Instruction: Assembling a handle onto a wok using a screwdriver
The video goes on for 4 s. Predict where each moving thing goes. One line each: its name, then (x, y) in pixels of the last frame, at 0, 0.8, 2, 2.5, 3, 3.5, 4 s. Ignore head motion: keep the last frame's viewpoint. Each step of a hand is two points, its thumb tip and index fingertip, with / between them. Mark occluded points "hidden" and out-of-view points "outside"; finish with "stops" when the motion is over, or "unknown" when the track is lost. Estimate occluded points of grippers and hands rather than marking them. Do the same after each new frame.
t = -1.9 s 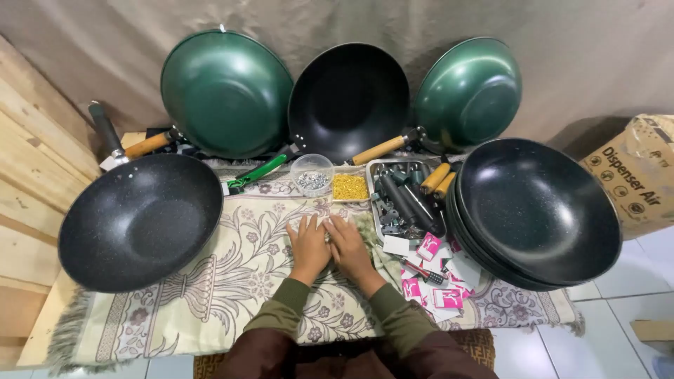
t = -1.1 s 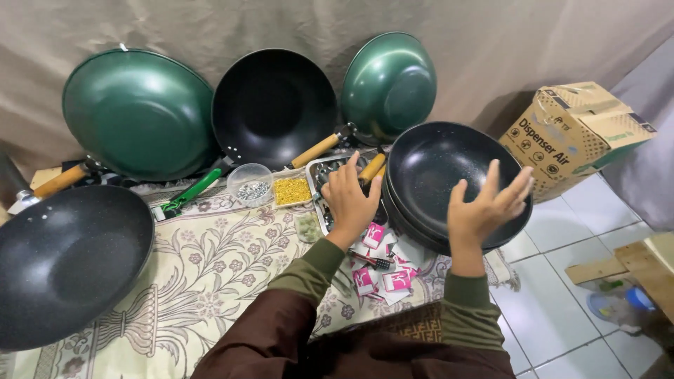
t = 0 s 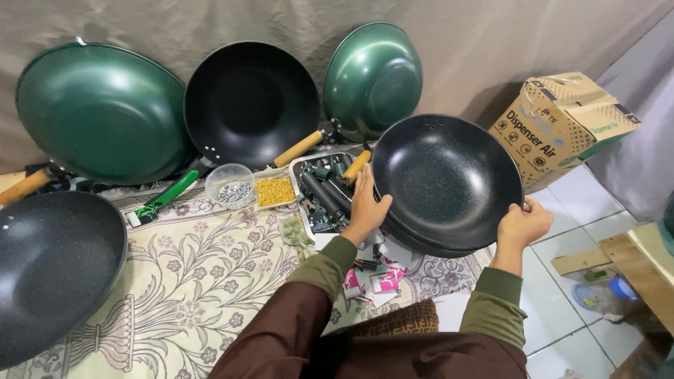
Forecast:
black wok with green outside, no handle: (448, 181) (409, 127) (240, 275) (235, 277) (235, 277) (226, 282) (222, 282)
left hand: (385, 199)/(368, 164) (310, 171)/(291, 142) (157, 279)/(148, 254) (202, 258)/(174, 229) (221, 241)/(185, 213) (232, 229)/(204, 200) (236, 231)/(212, 199)
right hand: (514, 207)/(524, 198) (502, 180)/(515, 166) (310, 231)/(307, 216) (300, 221)/(295, 201) (293, 232)/(296, 209) (292, 231)/(299, 226) (288, 231)/(291, 221)

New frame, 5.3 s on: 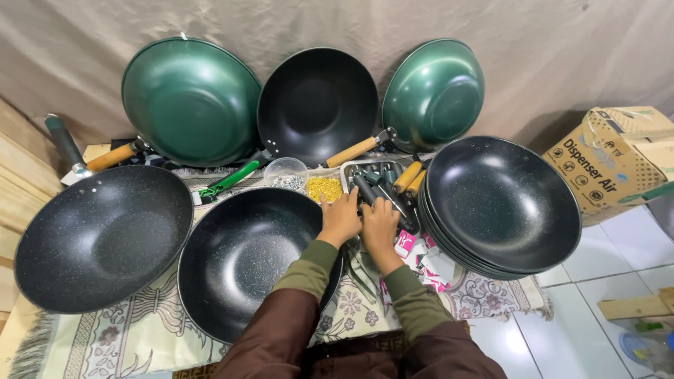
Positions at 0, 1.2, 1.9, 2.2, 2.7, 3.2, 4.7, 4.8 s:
black wok with green outside, no handle: (258, 263) (258, 263) (259, 267) (260, 266) (278, 274) (293, 262) (255, 263) (255, 263)
metal handle bracket with green plate: hidden (318, 222) (329, 209) (322, 219) (334, 205) (322, 166) (261, 223) (261, 224)
left hand: (355, 217)/(356, 188) (321, 220)/(321, 214) (342, 243)/(325, 235) (341, 266)/(326, 239) (348, 298)/(351, 261) (287, 263)/(303, 246) (238, 227)/(244, 244) (236, 228)/(243, 244)
right hand: (363, 216)/(363, 209) (321, 229)/(328, 206) (330, 206)/(334, 207) (323, 214)/(328, 217) (335, 201)/(335, 204) (324, 165)/(326, 170) (256, 218)/(259, 214) (255, 219)/(260, 215)

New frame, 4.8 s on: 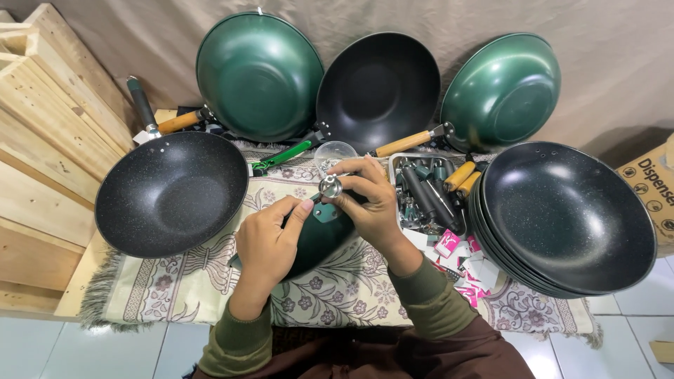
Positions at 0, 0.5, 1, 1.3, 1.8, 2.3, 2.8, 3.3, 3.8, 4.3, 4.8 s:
black wok with green outside, no handle: (311, 237) (311, 237) (311, 237) (311, 239) (312, 240) (311, 240) (309, 240) (311, 241) (309, 246) (308, 229) (286, 196)
metal handle bracket with green plate: (327, 199) (325, 202) (323, 203) (322, 203) (323, 204) (319, 205) (317, 208) (320, 209) (316, 216) (297, 208) (256, 159)
left hand: (305, 199)/(307, 216) (302, 202)/(307, 219) (301, 202)/(306, 221) (307, 211)/(304, 222) (315, 215)/(302, 222) (311, 217)/(296, 225) (310, 219)/(296, 228) (313, 223)/(300, 230) (294, 221)/(303, 233) (301, 222)/(295, 223) (275, 174)/(260, 176)
right hand: (323, 193)/(327, 191) (320, 198)/(327, 192) (317, 198)/(325, 192) (317, 198)/(324, 194) (329, 191)/(325, 185) (328, 213)/(323, 178) (325, 213)/(320, 182) (320, 214)/(319, 187) (317, 222)/(315, 195) (301, 200)/(297, 158) (346, 179)/(338, 161)

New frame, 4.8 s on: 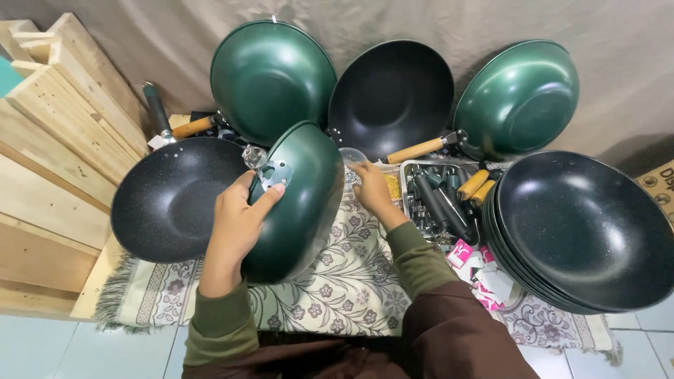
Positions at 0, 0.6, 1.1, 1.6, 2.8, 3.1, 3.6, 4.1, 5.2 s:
black wok with green outside, no handle: (297, 205) (292, 205) (298, 207) (299, 208) (300, 211) (300, 210) (311, 220) (322, 230) (334, 230)
metal handle bracket with green plate: (268, 169) (260, 167) (271, 170) (272, 173) (280, 181) (281, 181) (299, 197) (310, 211) (321, 220)
clear round tub of silver screws: (351, 168) (352, 198) (356, 227) (381, 214) (376, 219) stops
left hand: (287, 185)/(272, 186) (277, 183)/(268, 182) (289, 185)/(277, 183) (288, 187)/(278, 194) (291, 197)/(279, 198) (292, 199)/(280, 196) (302, 218)/(296, 209) (314, 232)/(300, 231) (326, 237)/(307, 240)
right hand: (356, 186)/(349, 168) (346, 218)/(349, 221) (354, 244)/(358, 249) (370, 228)/(370, 230) (373, 217)/(372, 215) (376, 211)/(375, 207) (352, 132)/(353, 121) (305, 201)/(299, 203) (323, 216)/(325, 222)

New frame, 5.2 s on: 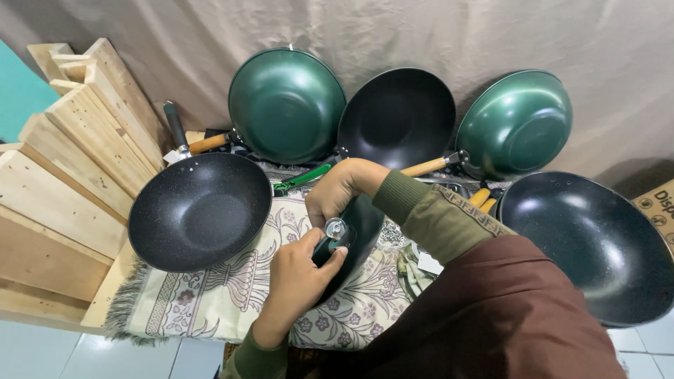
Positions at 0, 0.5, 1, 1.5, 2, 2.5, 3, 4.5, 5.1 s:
black wok with green outside, no handle: (350, 244) (353, 245) (351, 246) (352, 246) (350, 243) (331, 252) (321, 246) (312, 227) (314, 230)
metal handle bracket with green plate: (337, 234) (341, 237) (338, 238) (340, 239) (335, 235) (323, 227) (312, 218) (291, 208) (298, 209)
left hand: (342, 250)/(323, 253) (345, 251)/(325, 251) (342, 253)/(322, 253) (342, 253)/(322, 255) (338, 251)/(319, 253) (327, 245)/(309, 251) (317, 233)/(299, 245) (311, 217)/(301, 236) (317, 218)/(304, 238)
right hand: (338, 231)/(339, 236) (335, 235)/(338, 243) (334, 233)/(337, 242) (336, 232)/(315, 247) (322, 229)/(300, 237) (325, 225)/(282, 222) (315, 213)/(303, 178) (375, 233)/(379, 230) (345, 205)/(350, 199)

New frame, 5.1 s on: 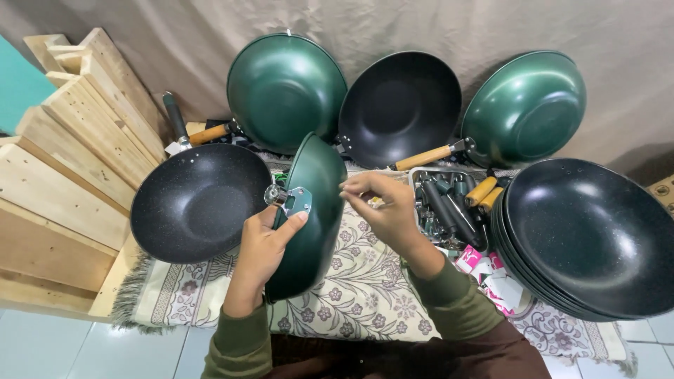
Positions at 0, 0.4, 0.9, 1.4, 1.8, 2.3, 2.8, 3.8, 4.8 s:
small silver nut: (342, 189) (311, 205) (312, 206) stops
left hand: (311, 208)/(298, 229) (318, 213)/(299, 236) (313, 215)/(298, 236) (313, 218)/(296, 238) (321, 212)/(302, 237) (312, 216)/(293, 240) (312, 222)/(298, 241) (313, 221)/(296, 241) (300, 211)/(292, 243)
right hand: (341, 195)/(345, 189) (308, 205)/(312, 207) (313, 208)/(314, 211) (313, 208)/(316, 206) (321, 216)/(319, 211) (338, 210)/(322, 212) (319, 209)/(316, 210) (316, 214)/(318, 211) (312, 215)/(315, 211)

